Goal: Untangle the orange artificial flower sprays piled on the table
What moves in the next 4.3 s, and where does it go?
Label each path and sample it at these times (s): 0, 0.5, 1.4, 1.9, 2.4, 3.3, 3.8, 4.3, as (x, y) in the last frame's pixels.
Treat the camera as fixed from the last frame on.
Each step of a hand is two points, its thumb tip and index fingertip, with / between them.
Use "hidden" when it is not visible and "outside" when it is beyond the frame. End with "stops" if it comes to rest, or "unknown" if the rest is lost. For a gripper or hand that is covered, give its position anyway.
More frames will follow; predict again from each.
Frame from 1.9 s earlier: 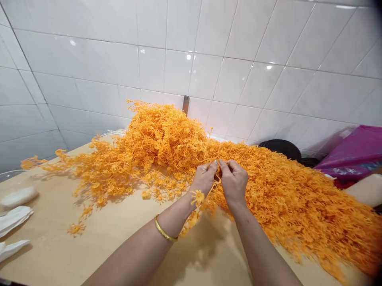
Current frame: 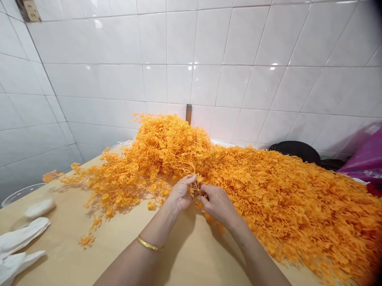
orange artificial flower spray: (197, 189) (200, 192) (205, 203) (212, 203) (201, 178) (200, 169) (202, 171) (211, 169)
left hand: (198, 176)/(194, 178) (203, 188)/(198, 187) (197, 180)/(195, 185) (206, 166)/(206, 170) (201, 159)/(198, 157) (201, 147)/(200, 148) (205, 156)/(206, 160) (222, 169)/(215, 167)
right hand: (201, 197)/(202, 202) (201, 188)/(198, 189) (209, 182)/(210, 191) (248, 159)/(249, 166) (229, 159)/(233, 156) (216, 261)/(218, 253) (207, 176)/(200, 166) (218, 163)/(219, 163)

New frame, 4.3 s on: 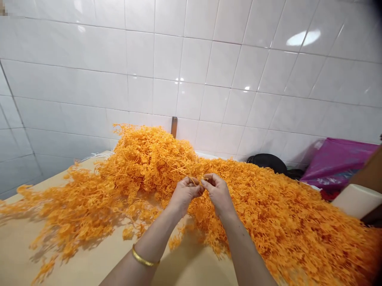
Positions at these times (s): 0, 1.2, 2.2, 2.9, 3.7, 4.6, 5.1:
orange artificial flower spray: (196, 186) (190, 210) (189, 194) (191, 188) (192, 191) (210, 206) (205, 209)
left hand: (206, 186)/(199, 184) (194, 177)/(193, 179) (181, 172)/(180, 174) (186, 172)/(190, 173) (186, 175)/(191, 176) (213, 200)/(208, 199) (213, 198)/(208, 202)
right hand: (202, 179)/(203, 179) (210, 172)/(212, 183) unknown

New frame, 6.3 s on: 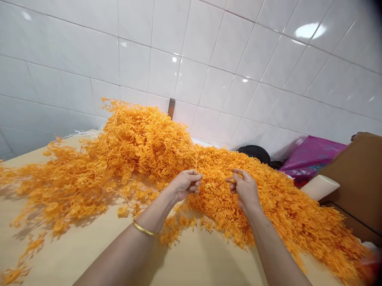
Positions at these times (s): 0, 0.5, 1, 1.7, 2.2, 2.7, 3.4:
orange artificial flower spray: (198, 181) (201, 191) (204, 190) (201, 187) (203, 184) (211, 188) (208, 237)
left hand: (205, 177)/(198, 179) (206, 178)/(202, 181) (202, 176)/(197, 181) (203, 179)/(201, 177) (204, 174)/(207, 176) (217, 184)/(217, 193) (201, 259)/(195, 268)
right hand: (231, 171)/(231, 172) (202, 190)/(202, 195) (201, 200)/(211, 210) (204, 183)/(202, 187) (202, 186)/(202, 192) (221, 212)/(218, 204) (211, 220)/(214, 232)

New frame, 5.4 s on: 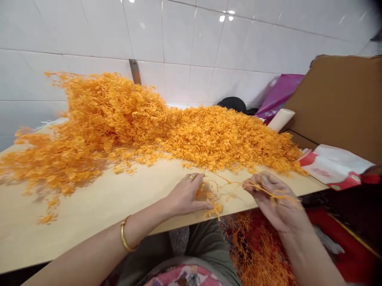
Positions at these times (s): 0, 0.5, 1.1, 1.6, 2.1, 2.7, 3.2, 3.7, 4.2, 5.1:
orange artificial flower spray: (257, 188) (224, 145) (222, 102) (225, 99) (233, 96) (245, 92) (263, 92) outside hidden hidden
left hand: (210, 205)/(207, 177) (178, 166)/(178, 153) (177, 151)/(171, 156) (177, 158)/(176, 154) (175, 156)/(170, 164) (166, 156)/(159, 166) (240, 221)/(249, 202) (218, 163)/(218, 165) (216, 189)/(210, 187) (126, 157)/(129, 163)
right hand: (263, 181)/(263, 182) (236, 135)/(241, 139) (239, 77)/(243, 86) (231, 92)/(236, 95) (235, 88)/(239, 90) (256, 78)/(262, 76) (281, 72)/(287, 71) outside (257, 180)/(249, 178) (145, 158)/(140, 155)

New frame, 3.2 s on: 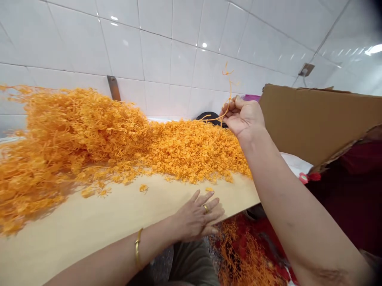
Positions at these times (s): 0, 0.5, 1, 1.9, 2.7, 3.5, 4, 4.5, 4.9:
orange artificial flower spray: (224, 113) (364, 185) hidden hidden hidden hidden hidden hidden hidden
orange artificial flower spray: hidden hidden hidden hidden hidden (59, 188) (71, 187) (81, 185) (92, 183)
left hand: (216, 231)/(224, 210) (198, 174)/(197, 176) (194, 201)/(189, 200) (98, 177)/(102, 183) (71, 180)/(63, 161) (69, 168)/(64, 170) (67, 169)/(65, 174) (74, 160)/(72, 170) (73, 160)/(67, 171)
right hand: (236, 98)/(238, 99) (330, 139)/(333, 147) (227, 189)/(221, 187) (120, 175)/(115, 172) (136, 155)/(129, 162) (97, 176)/(106, 172) (89, 172)/(92, 177) (106, 172)/(112, 177) (116, 171)/(120, 178)

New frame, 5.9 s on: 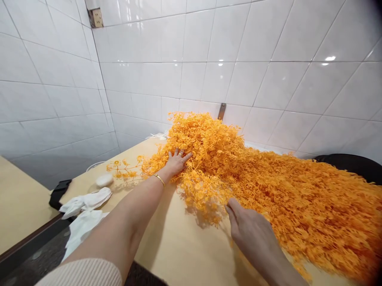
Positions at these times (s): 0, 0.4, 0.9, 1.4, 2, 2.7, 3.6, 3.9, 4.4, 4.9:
orange artificial flower spray: (206, 195) (209, 196) (293, 239) (368, 223) outside outside (375, 239) (267, 226) (237, 221) (246, 230)
left hand: (186, 166)/(192, 154) (184, 165)/(190, 153) (180, 159)/(184, 152) (191, 149)/(189, 145) outside/(286, 228) (346, 238)/(334, 206) outside (257, 178)/(255, 181) (235, 181)/(231, 174) (241, 180)/(240, 181)
right hand: (228, 210)/(230, 219) (239, 227)/(243, 237) (317, 236)/(333, 258) outside outside outside outside (266, 198)/(259, 199) (263, 185)/(259, 190) (275, 189)/(271, 195)

